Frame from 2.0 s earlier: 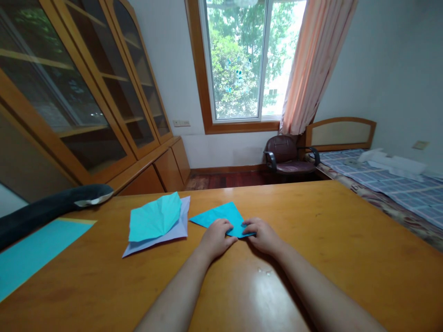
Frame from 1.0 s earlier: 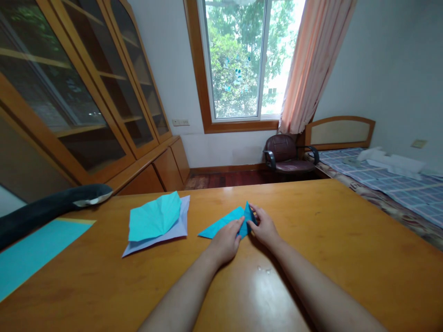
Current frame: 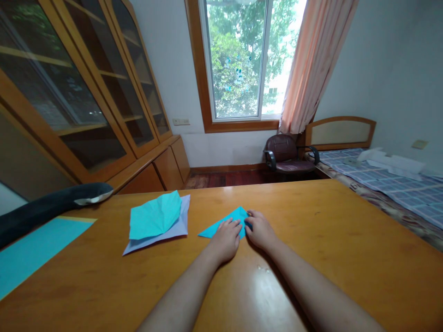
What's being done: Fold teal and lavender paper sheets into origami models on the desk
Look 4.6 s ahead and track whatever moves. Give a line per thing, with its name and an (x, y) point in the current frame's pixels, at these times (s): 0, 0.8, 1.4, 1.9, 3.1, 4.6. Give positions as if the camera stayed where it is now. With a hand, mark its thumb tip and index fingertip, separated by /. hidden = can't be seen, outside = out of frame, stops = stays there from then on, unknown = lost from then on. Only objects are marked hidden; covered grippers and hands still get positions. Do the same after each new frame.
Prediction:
left hand: (239, 237)/(244, 227) (245, 243)/(247, 225) (245, 242)/(247, 225) (243, 236)/(248, 228) (242, 252)/(248, 250) (244, 247)/(248, 243)
right hand: (247, 226)/(244, 225) (246, 225)/(240, 218) (245, 226)/(239, 218) (245, 225)/(240, 219) (245, 244)/(243, 217) (246, 226)/(243, 219)

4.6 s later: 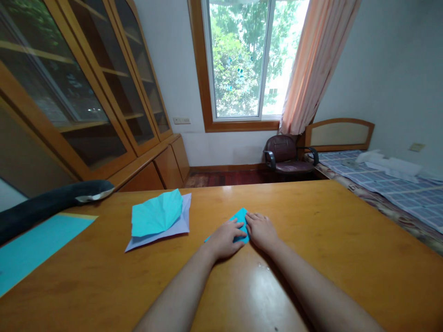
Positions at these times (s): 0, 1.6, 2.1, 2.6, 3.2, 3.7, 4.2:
left hand: (244, 245)/(249, 242) (217, 238)/(231, 232) (224, 228)/(225, 221) (230, 240)/(233, 234) (229, 234)/(233, 228) (232, 225)/(231, 209) (234, 224)/(230, 207)
right hand: (247, 224)/(243, 218) (244, 230)/(245, 214) (243, 231)/(244, 214) (241, 239)/(241, 216) (241, 239)/(241, 216) (245, 230)/(241, 216) (244, 230)/(240, 216)

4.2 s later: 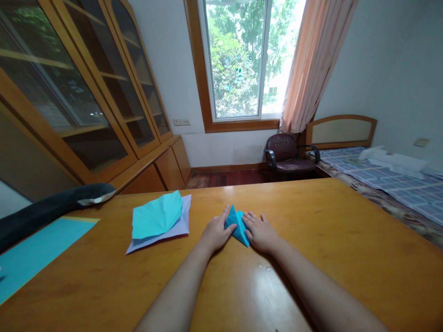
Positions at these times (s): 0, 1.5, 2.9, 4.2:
folded teal origami paper: (237, 226) (240, 205) (236, 215) (223, 203)
left hand: (234, 225)/(230, 207) (236, 226)/(235, 217) (236, 233)/(235, 223) (225, 213)/(226, 215)
right hand: (245, 231)/(241, 217) (255, 214)/(256, 214) (251, 236)/(242, 226) (255, 217)/(253, 209)

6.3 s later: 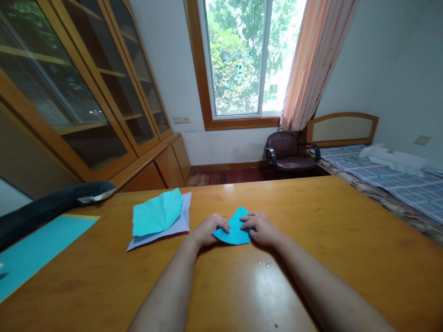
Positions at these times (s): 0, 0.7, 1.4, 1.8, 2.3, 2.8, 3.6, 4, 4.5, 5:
folded teal origami paper: (235, 229) (237, 224) (240, 224) stops
left hand: (229, 238)/(230, 237) (234, 232)/(235, 221) (235, 223)/(239, 211) (237, 228)/(239, 217) (239, 230)/(239, 219) (240, 232)/(240, 216) (245, 230)/(244, 214) (243, 221)/(243, 209) (250, 229)/(242, 210) (251, 238)/(241, 216)
right hand: (252, 231)/(240, 230) (247, 235)/(239, 231) (248, 229)/(238, 213) (243, 233)/(237, 219) (241, 238)/(236, 219) (240, 236)/(236, 219) (247, 235)/(238, 218) (249, 236)/(240, 219) stops

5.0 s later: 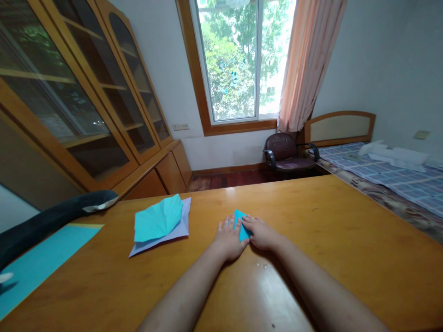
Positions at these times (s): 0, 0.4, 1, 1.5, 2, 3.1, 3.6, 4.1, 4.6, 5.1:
left hand: (249, 240)/(240, 219) (251, 262)/(241, 231) (236, 226)/(231, 222) (233, 232)/(231, 214) (231, 230)/(236, 214) (230, 222)/(238, 209) (230, 222)/(238, 216) (229, 221)/(234, 220) (232, 222)/(236, 222) (235, 227)/(240, 223)
right hand: (249, 239)/(238, 220) (249, 237)/(239, 222) (247, 234)/(240, 226) (251, 231)/(244, 216) (254, 228)/(245, 208) (254, 218)/(242, 210) (253, 218)/(242, 210) (251, 219)/(242, 211) (253, 219)/(246, 218) (250, 221)/(243, 221)

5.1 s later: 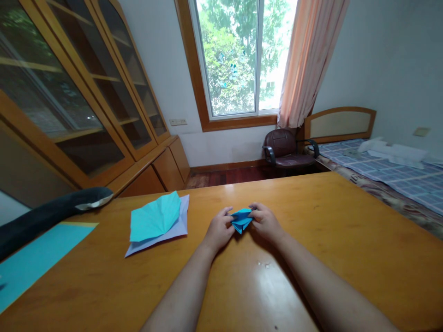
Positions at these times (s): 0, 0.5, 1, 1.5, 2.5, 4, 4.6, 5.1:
folded teal origami paper: (242, 220) (240, 221) (240, 214) (238, 213) (239, 209) (238, 212) (237, 214) (235, 217)
left hand: (235, 225)/(240, 221) (234, 227)/(241, 221) (237, 219)/(239, 227) (235, 216)/(234, 216) (241, 223)/(248, 212) (248, 228)/(252, 224) (246, 229)/(248, 229) (244, 228)/(247, 224)
right hand: (251, 219)/(244, 219) (248, 220)/(242, 221) (246, 217)/(244, 223) (244, 216)/(246, 226) (244, 218)/(243, 224) (254, 223)/(240, 206) (252, 225)/(237, 208) (251, 227)/(234, 210)

